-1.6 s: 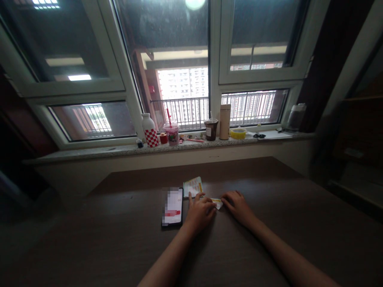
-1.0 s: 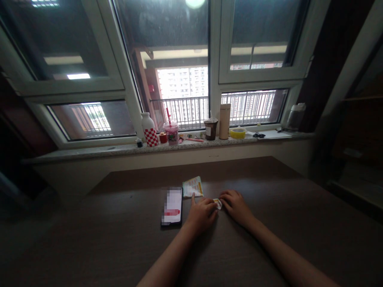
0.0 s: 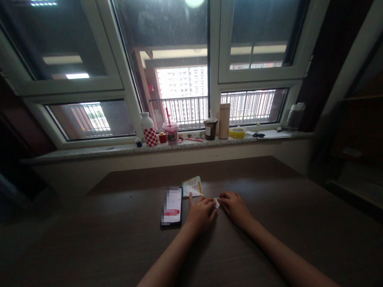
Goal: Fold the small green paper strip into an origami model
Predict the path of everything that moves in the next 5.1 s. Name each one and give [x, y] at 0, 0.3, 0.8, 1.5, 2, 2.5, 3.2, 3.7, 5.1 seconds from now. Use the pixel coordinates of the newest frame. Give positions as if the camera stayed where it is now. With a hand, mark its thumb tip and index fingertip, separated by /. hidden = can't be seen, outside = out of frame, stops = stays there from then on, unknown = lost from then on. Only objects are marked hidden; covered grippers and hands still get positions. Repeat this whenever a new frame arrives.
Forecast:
left hand: [217, 210]/[220, 204] [216, 209]/[219, 205] [213, 205]/[217, 202] stops

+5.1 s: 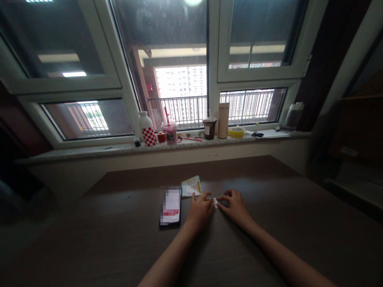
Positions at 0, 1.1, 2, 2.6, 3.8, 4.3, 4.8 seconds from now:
left hand: [213, 204]/[216, 202] [215, 209]/[220, 206] [217, 214]/[219, 208] [217, 214]/[220, 209] [217, 214]/[219, 210] [213, 208]/[217, 205] [213, 207]/[218, 204]
right hand: [218, 203]/[217, 200] [220, 202]/[217, 199] [223, 205]/[219, 205] [225, 200]/[222, 198] [223, 196]/[224, 198] [220, 201]/[224, 197] [219, 206]/[224, 196]

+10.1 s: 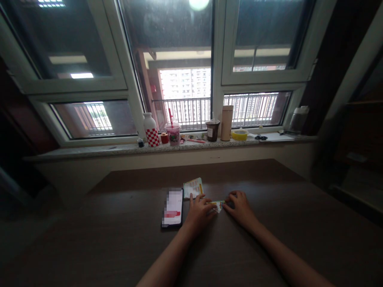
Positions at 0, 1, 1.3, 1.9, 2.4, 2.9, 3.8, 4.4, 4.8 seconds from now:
right hand: [224, 204]/[227, 203] [223, 204]/[225, 205] [220, 209]/[220, 207] [221, 206]/[219, 206] [221, 205]/[220, 204] [225, 205]/[220, 201] [226, 210]/[217, 209] [225, 207]/[220, 207] [224, 206]/[219, 207]

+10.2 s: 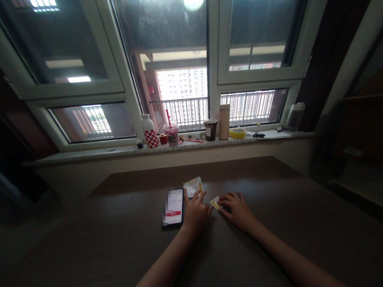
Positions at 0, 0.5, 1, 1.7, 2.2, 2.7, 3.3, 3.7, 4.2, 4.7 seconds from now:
left hand: [213, 207]/[210, 208] [214, 208]/[215, 201] [216, 208]/[215, 208] [211, 206]/[210, 203] [212, 209]/[212, 202] [211, 206]/[210, 193] [210, 206]/[210, 195] [212, 208]/[214, 202] stops

